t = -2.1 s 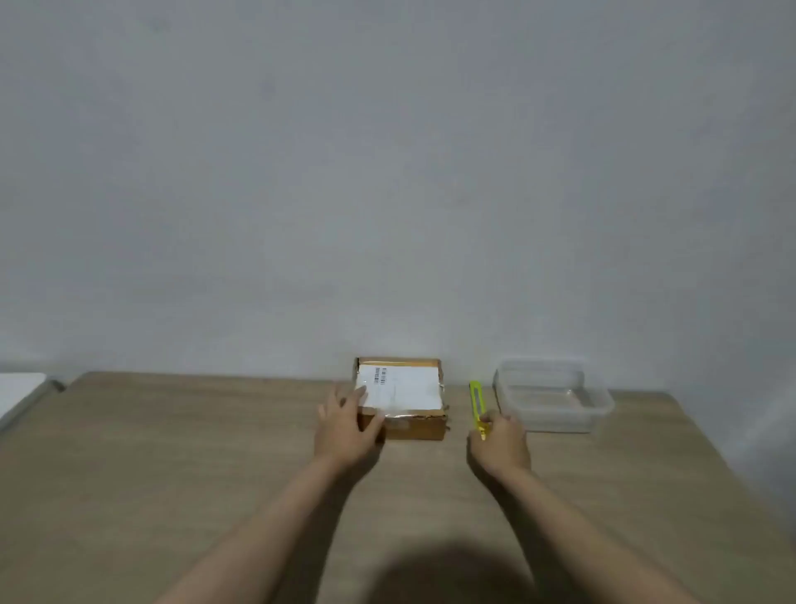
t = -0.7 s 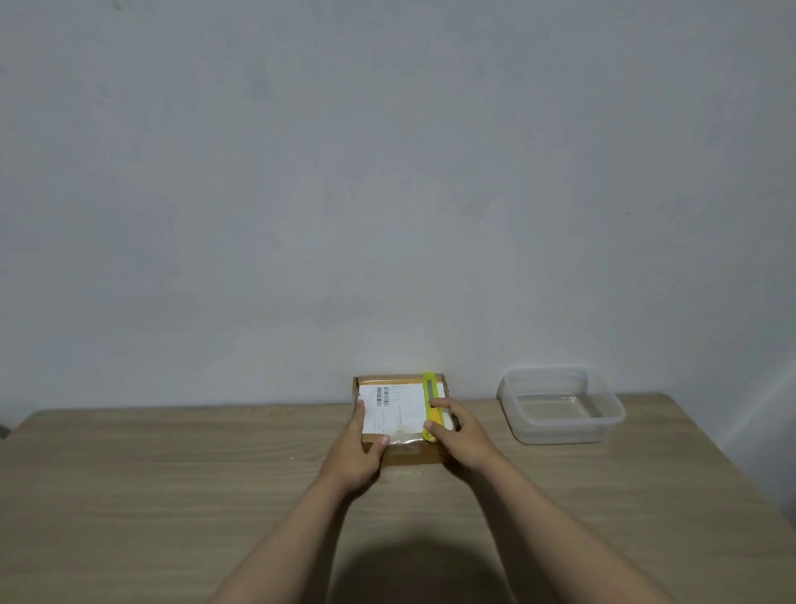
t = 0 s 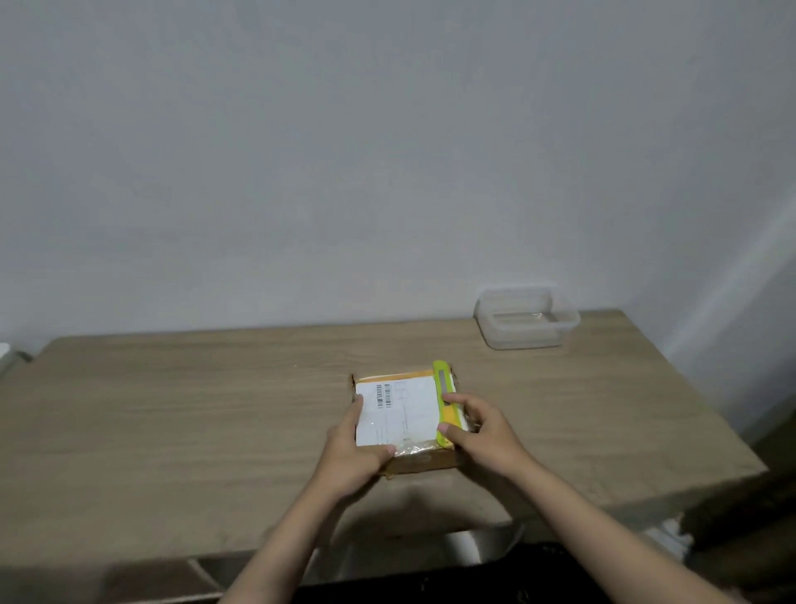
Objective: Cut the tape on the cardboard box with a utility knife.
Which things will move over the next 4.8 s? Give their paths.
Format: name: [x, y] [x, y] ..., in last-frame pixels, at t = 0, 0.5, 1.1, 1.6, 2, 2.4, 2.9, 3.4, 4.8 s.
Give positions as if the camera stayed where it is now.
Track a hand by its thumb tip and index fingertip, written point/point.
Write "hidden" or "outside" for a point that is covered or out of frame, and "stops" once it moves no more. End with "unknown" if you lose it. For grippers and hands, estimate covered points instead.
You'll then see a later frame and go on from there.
cardboard box with white label: [405, 420] [412, 444] [415, 442] [415, 441] [415, 441] [414, 440] [409, 441] [410, 443] [460, 471]
yellow-green utility knife: [445, 402] [475, 426] [496, 448] [499, 435] [492, 436] [485, 434] [478, 431] [491, 463] [547, 483]
left hand: [390, 454]/[362, 403] [395, 476]/[364, 417] [398, 474]/[371, 410] [396, 473]/[366, 410] [399, 471]/[367, 413] [398, 470]/[366, 412] [397, 466]/[364, 411] [398, 470]/[364, 413] [449, 527]/[428, 437]
right hand: [441, 430]/[442, 402] [485, 455]/[478, 420] [492, 463]/[481, 424] [500, 446]/[485, 407] [497, 444]/[479, 409] [496, 448]/[471, 429] [487, 446]/[466, 427] [513, 478]/[478, 448] [553, 491]/[536, 450]

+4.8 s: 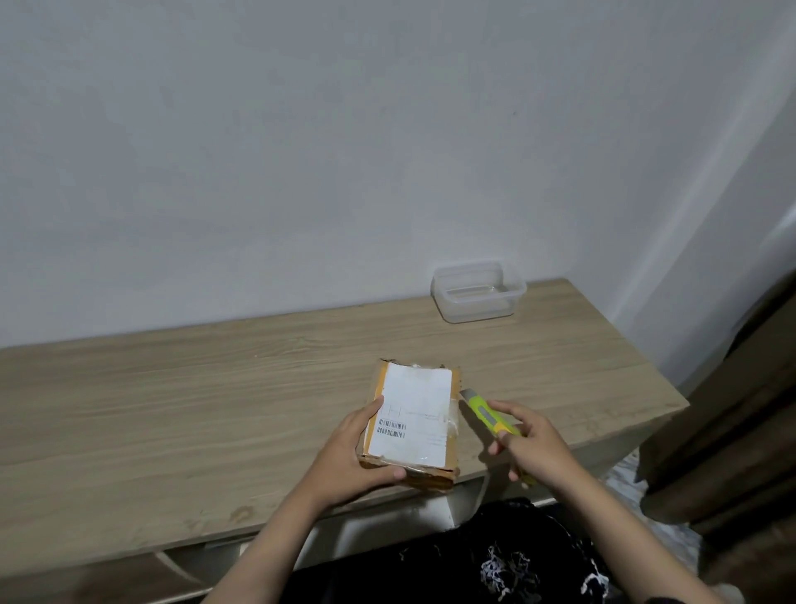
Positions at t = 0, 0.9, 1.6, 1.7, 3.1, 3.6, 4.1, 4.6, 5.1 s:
yellow-green utility knife: [495, 426] [499, 440] [503, 468] [516, 461] [512, 432] [497, 420] [485, 413] [489, 415] [487, 425]
left hand: [406, 473]/[385, 398] [408, 469]/[384, 402] [408, 470]/[380, 404] [409, 473]/[380, 407] [419, 455]/[381, 390] stops
right hand: [500, 432]/[484, 398] [500, 442]/[480, 410] [509, 471]/[485, 440] [524, 467]/[499, 433] [518, 445]/[498, 410] [503, 434]/[489, 396] [495, 430]/[475, 407] [495, 427]/[479, 401] [501, 441]/[486, 427]

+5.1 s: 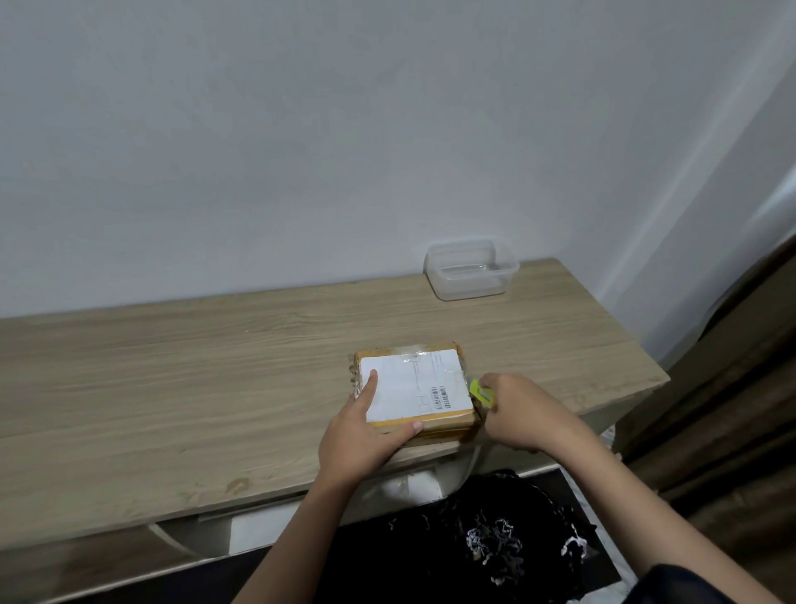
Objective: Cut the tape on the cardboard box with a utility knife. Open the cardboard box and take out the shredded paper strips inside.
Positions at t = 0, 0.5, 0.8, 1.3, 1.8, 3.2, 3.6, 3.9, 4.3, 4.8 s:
cardboard box with white label: [414, 392] [413, 393] [412, 395] [403, 384] [391, 363] [355, 341] [354, 336] [354, 338] [355, 333] [362, 362]
yellow-green utility knife: [483, 396] [485, 405] [483, 409] [510, 400] [484, 375] [436, 310] [412, 296] [405, 291] stops
left hand: [421, 423]/[375, 366] [420, 424]/[373, 368] [419, 425]/[373, 368] [392, 408]/[359, 369] [441, 399]/[378, 366] [315, 377]/[309, 344] [316, 371]/[308, 344] [317, 372]/[307, 345] [317, 366]/[308, 340] [326, 400]/[303, 366]
right hand: [497, 411]/[482, 398] [500, 422]/[483, 401] [499, 430]/[482, 410] [511, 407]/[496, 380] [493, 389]/[477, 350] [440, 315]/[440, 306] [408, 303]/[413, 297] [407, 298]/[409, 299] [403, 319]/[400, 315] [403, 369]/[405, 351]

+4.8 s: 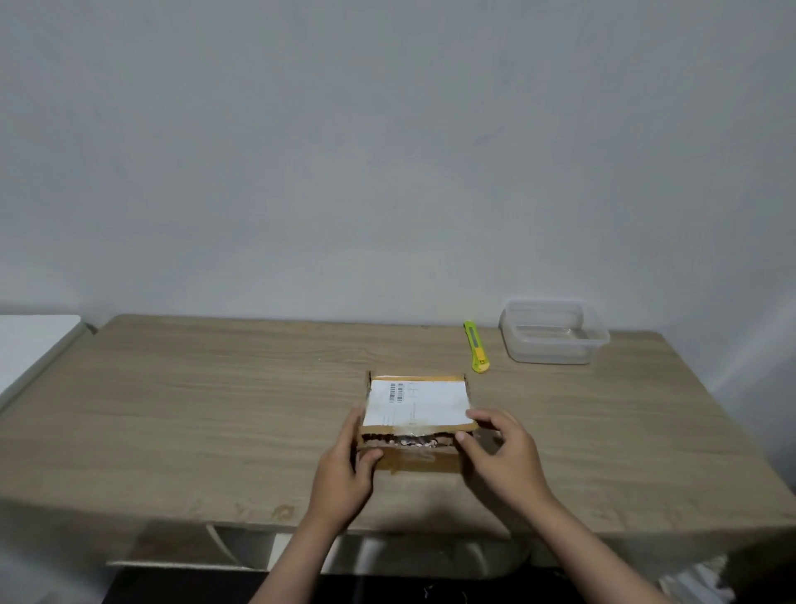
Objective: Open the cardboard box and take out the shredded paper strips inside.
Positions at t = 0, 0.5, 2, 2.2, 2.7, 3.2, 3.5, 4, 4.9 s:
cardboard box with white label: [418, 418] [413, 444] stops
left hand: [377, 449]/[361, 409] [370, 484]/[354, 443] [393, 463]/[404, 401] [396, 467]/[410, 409] [396, 468]/[402, 397] [404, 461]/[400, 395] [397, 464]/[402, 396] [412, 468]/[400, 396] [401, 465]/[402, 404]
right hand: [459, 436]/[464, 416] [466, 381]/[473, 356] [417, 468]/[421, 400] [415, 467]/[417, 411] [415, 460]/[424, 403] [411, 467]/[419, 405] [412, 467]/[420, 409] [433, 458]/[436, 404] [419, 453]/[435, 403]

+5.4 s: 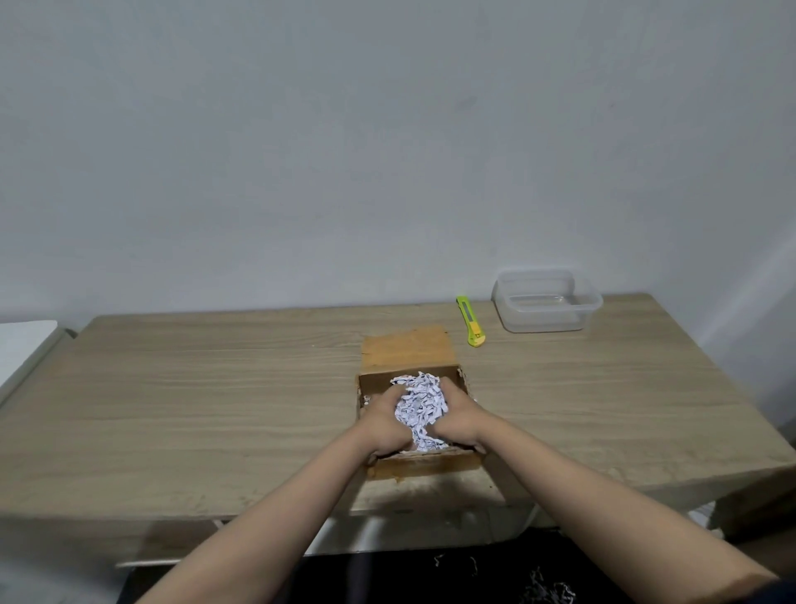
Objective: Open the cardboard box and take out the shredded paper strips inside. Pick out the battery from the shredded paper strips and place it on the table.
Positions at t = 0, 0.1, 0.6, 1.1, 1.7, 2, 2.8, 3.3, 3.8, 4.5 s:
bunch of white shredded paper: [420, 407] [421, 405] [416, 376] [466, 337] [617, 392] [619, 392] [618, 389] [616, 387] [613, 387] [616, 393]
left hand: [414, 447]/[406, 389] [412, 444]/[407, 388] [408, 406]/[404, 353] [457, 365]/[455, 311] [629, 415]/[614, 366] [627, 409]/[607, 363] [601, 409]/[595, 392] [628, 422]/[630, 394] [624, 429]/[599, 402] [611, 428]/[586, 401]
right hand: [426, 431]/[430, 395] [425, 431]/[428, 397] [418, 397]/[419, 351] [481, 355]/[479, 309] [654, 407]/[639, 367] [650, 405]/[633, 370] [675, 404]/[660, 393] [661, 401]/[651, 400] [661, 410]/[649, 403] [626, 414]/[610, 414]

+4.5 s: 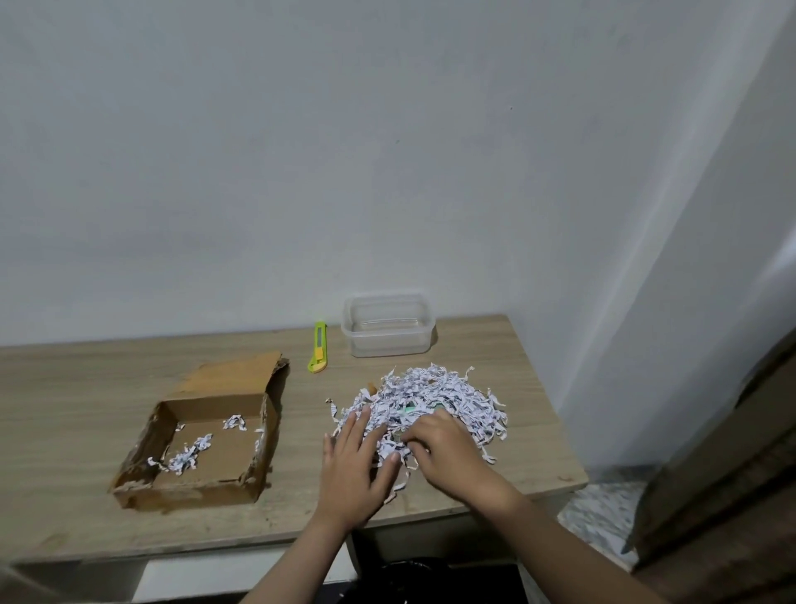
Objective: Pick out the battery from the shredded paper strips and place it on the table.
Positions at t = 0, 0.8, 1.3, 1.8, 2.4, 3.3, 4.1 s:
green battery pack: hidden hidden [420, 427] [445, 374] [459, 370] [488, 356] [488, 356]
left hand: [395, 452]/[388, 425] [377, 450]/[378, 425] [378, 451]/[379, 425] [397, 455]/[380, 408] [398, 443]/[373, 397] [398, 441]/[370, 398] [405, 453]/[391, 405]
right hand: [410, 438]/[400, 438] [398, 425]/[391, 420] [419, 402]/[413, 391] [468, 373]/[476, 365] [484, 374]/[488, 365] [503, 365]/[506, 363] [423, 440]/[409, 424]

